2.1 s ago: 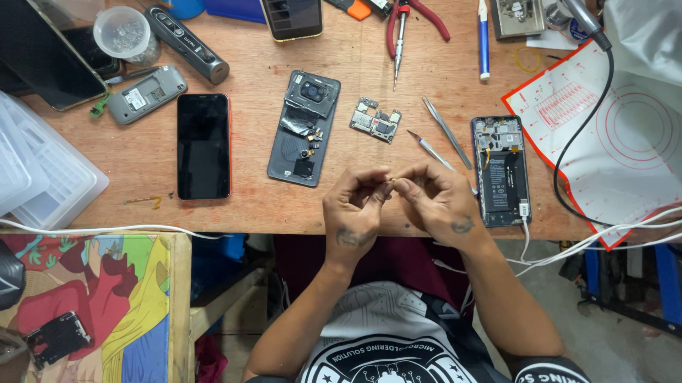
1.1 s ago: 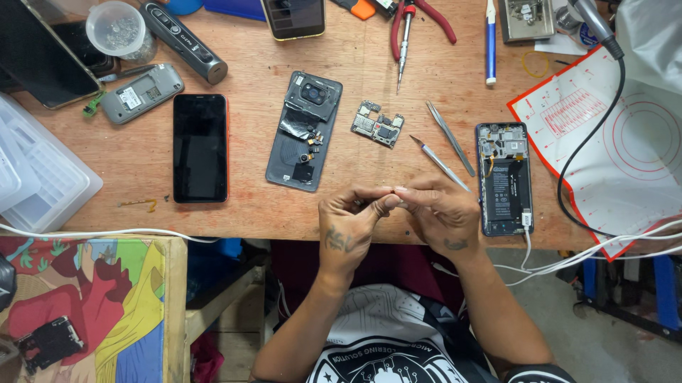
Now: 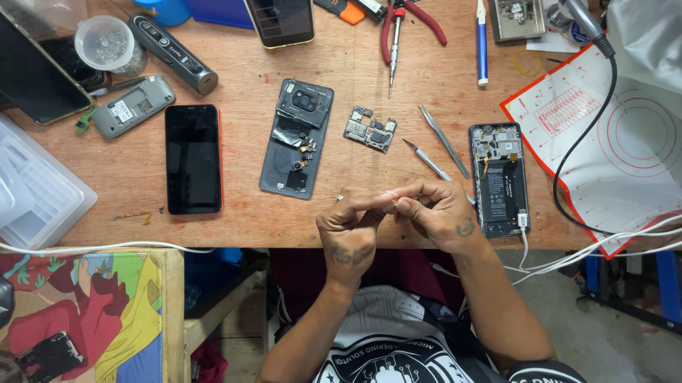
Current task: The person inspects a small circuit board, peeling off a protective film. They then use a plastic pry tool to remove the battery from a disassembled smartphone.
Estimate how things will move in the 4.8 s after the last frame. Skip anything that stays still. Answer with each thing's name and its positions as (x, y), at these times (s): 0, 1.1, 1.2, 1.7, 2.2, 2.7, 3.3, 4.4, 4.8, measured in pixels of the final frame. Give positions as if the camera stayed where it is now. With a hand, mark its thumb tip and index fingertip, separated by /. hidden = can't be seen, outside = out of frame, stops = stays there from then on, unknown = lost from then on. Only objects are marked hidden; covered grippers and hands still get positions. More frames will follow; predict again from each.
small gold film scrap: (394, 201) hidden hidden hidden hidden (453, 64) stops
small circuit board: (370, 129) (370, 129) (370, 129) (370, 129) (370, 129) (370, 129) (370, 129) (367, 132) (310, 106)
metal tweezers: (444, 140) (444, 140) (444, 140) (444, 140) (444, 140) (444, 140) (451, 132) (461, 125) (461, 125)
silver craft knife: (435, 167) (435, 167) (435, 167) (435, 167) (435, 167) (435, 167) (449, 144) (457, 152) (460, 156)
left hand: (385, 210)/(390, 197) (402, 211)/(397, 206) (403, 218)/(394, 213) (395, 204)/(386, 199) (404, 208)/(396, 210) (403, 206)/(396, 208) (380, 202)/(374, 203) (321, 174)/(269, 135) (327, 175)/(272, 134)
right hand: (401, 205)/(392, 199) (405, 218)/(405, 205) (407, 222)/(407, 213) (434, 151)/(434, 146) (440, 71)/(444, 67) (443, 116)/(441, 107) (416, 192)/(419, 172) (369, 152)/(379, 107) (317, 129)/(327, 83)

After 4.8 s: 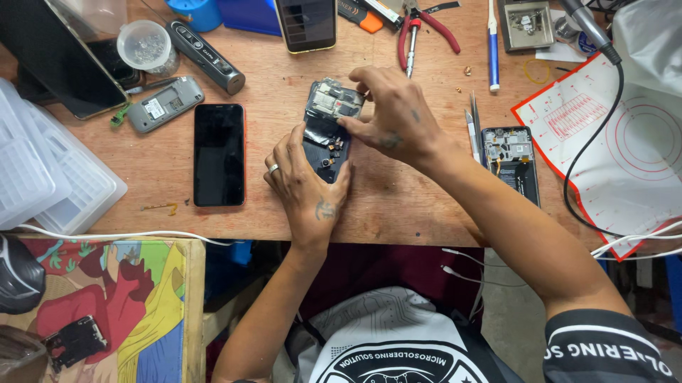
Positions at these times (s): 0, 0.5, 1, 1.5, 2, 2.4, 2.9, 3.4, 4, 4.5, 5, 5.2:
opened smartphone frame: (511, 176) (511, 176) (527, 172) (535, 172) (552, 164) (554, 175) (514, 145) (424, 149) (417, 144) (422, 141) (410, 144) (408, 148)
black phone battery: (516, 180) (516, 180) (521, 184) (526, 184) (539, 180) (537, 192) (490, 164) (409, 167) (410, 161) (416, 157) (407, 159) (405, 160)
metal tweezers: (475, 119) (475, 119) (475, 119) (475, 119) (475, 119) (475, 119) (475, 119) (475, 119) (496, 109) (503, 118) (496, 102) (496, 102)
silver craft knife: (472, 136) (472, 136) (472, 136) (472, 136) (472, 136) (472, 136) (472, 136) (472, 136) (496, 110) (482, 127) (490, 122) (489, 120)
left hand: (351, 165)/(302, 123) (353, 161)/(305, 119) (357, 161)/(307, 118) (358, 161)/(307, 119) (427, 190)/(405, 158) (517, 200)/(510, 193) (462, 175)/(462, 163) (387, 170)/(386, 159) (389, 169)/(392, 156) (398, 165)/(400, 145) (392, 164)/(393, 148) (392, 164)/(393, 148)
right hand: (344, 121)/(355, 77) (359, 131)/(374, 88) (501, 202)/(548, 164) (499, 203)/(551, 159) (533, 184)/(545, 164) (530, 204)/(536, 172) (519, 256)/(529, 210) (460, 176)/(468, 152) (469, 154)/(477, 130) (439, 172)/(442, 146) (475, 141)/(481, 121) (427, 91)/(426, 76)

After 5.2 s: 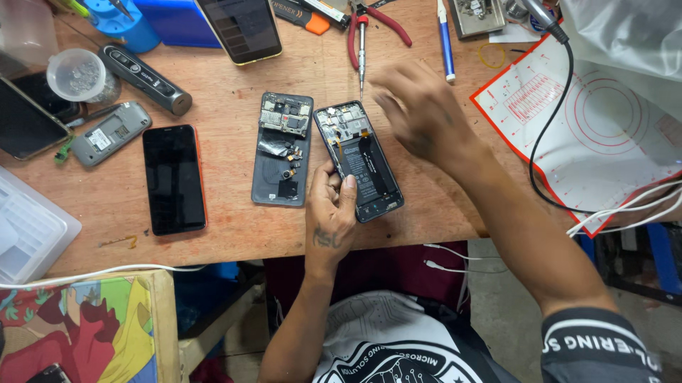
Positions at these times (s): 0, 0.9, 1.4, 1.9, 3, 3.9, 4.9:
black phone battery: (363, 171) (361, 175) (356, 180) (355, 184) (361, 184) stops
silver craft knife: (442, 122) (427, 119) stops
orange and black pry tool: (296, 15) (288, 18) (297, 29) (383, 43) (448, 138) (454, 167) (488, 159)
orange tool cap: hidden hidden hidden hidden (405, 126) (413, 105) (413, 105)
left hand: (353, 175)/(353, 157) (351, 176)/(344, 150) (368, 203)/(324, 165) (379, 222)/(326, 175) (364, 214)/(329, 179) (353, 201)/(342, 177) (380, 181)/(378, 175)
right hand: (380, 97)/(377, 81) (290, 40)/(296, 9) (304, 51)/(307, 25) (390, 64)/(368, 53) (395, 125)/(409, 126) (442, 148)/(451, 117) (469, 157)/(436, 150)

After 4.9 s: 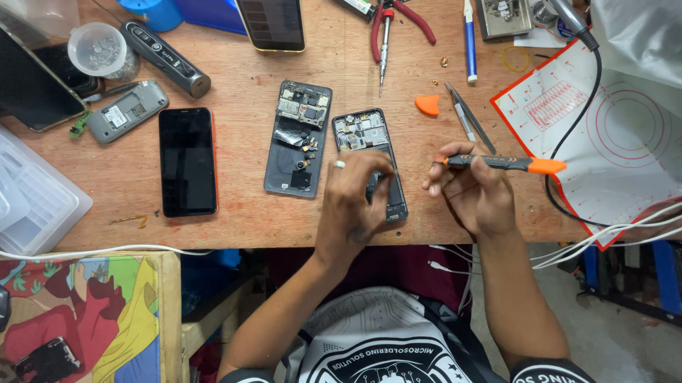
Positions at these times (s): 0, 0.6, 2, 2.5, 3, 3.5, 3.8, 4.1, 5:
black phone battery: (374, 182) (374, 182) (374, 174) (373, 174) (373, 174) (374, 174) (375, 174) (375, 175) (335, 181)
orange and black pry tool: (499, 164) (446, 178) (452, 172) (436, 178) (442, 165) (438, 163) (438, 163) (438, 165) (436, 159)
left hand: (389, 180)/(387, 174) (400, 221)/(390, 214) (403, 227)/(394, 209) (397, 227)/(390, 209) (394, 224)/(390, 211) (394, 223)/(389, 210) (402, 225)/(386, 203) (387, 219)/(372, 180) (342, 201)/(314, 167)
right hand: (480, 161)/(446, 152) (413, 178)/(416, 163) (449, 181)/(454, 161) (440, 189)/(445, 163) (446, 170)/(438, 151) (433, 174)/(432, 151) (432, 177)/(435, 154) (430, 179)/(432, 155) (429, 168)/(436, 144)

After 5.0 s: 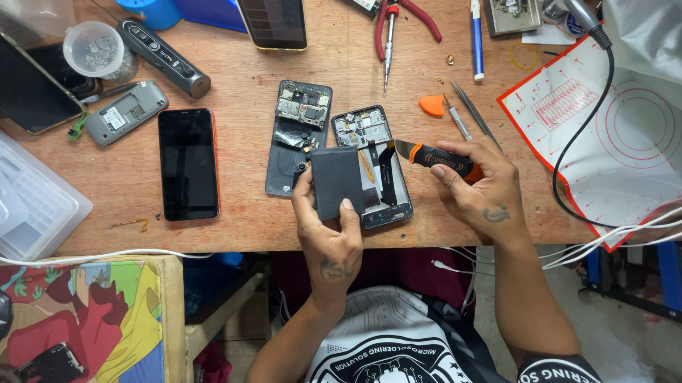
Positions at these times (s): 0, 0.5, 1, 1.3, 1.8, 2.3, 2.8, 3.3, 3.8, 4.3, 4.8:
black phone battery: (337, 183) (297, 175) (216, 142) (223, 118) (248, 115) (246, 119) (247, 125) stops
left hand: (344, 203)/(315, 168) (288, 188)/(266, 159) (236, 148)/(213, 137) (227, 149)/(207, 100) (263, 135)/(264, 96) (276, 137)/(224, 103) (277, 132)/(225, 115) (328, 172)/(330, 166) (369, 217)/(367, 196) (373, 211)/(371, 207) (378, 210)/(375, 207)
right hand: (433, 169)/(440, 144) (432, 170)/(443, 146) (432, 172)/(444, 150) (432, 173)/(443, 150) (429, 174)/(443, 152) (430, 175)/(442, 153) (429, 175)/(441, 154) (437, 168)/(449, 147) (442, 160)/(457, 141) (444, 161)/(454, 144) (399, 189)/(404, 174)

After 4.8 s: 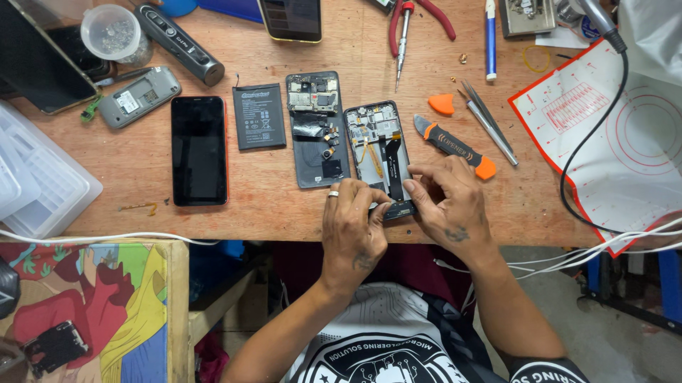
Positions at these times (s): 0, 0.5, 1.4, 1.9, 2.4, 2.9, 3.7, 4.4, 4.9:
left hand: (386, 203)/(383, 201) (380, 211)/(390, 206) (415, 239)/(392, 249) (403, 231)/(399, 228) (402, 229)/(399, 227) (399, 231)/(398, 228) (396, 229)/(395, 226) (395, 230)/(385, 217) (389, 226)/(379, 204)
right hand: (408, 183)/(414, 169) (404, 191)/(411, 178) (401, 193)/(410, 179) (561, 203)/(574, 196) (597, 222)/(610, 218) (613, 231)/(626, 227) (615, 237)/(628, 232) (589, 196)/(607, 187) (431, 150)/(445, 132)

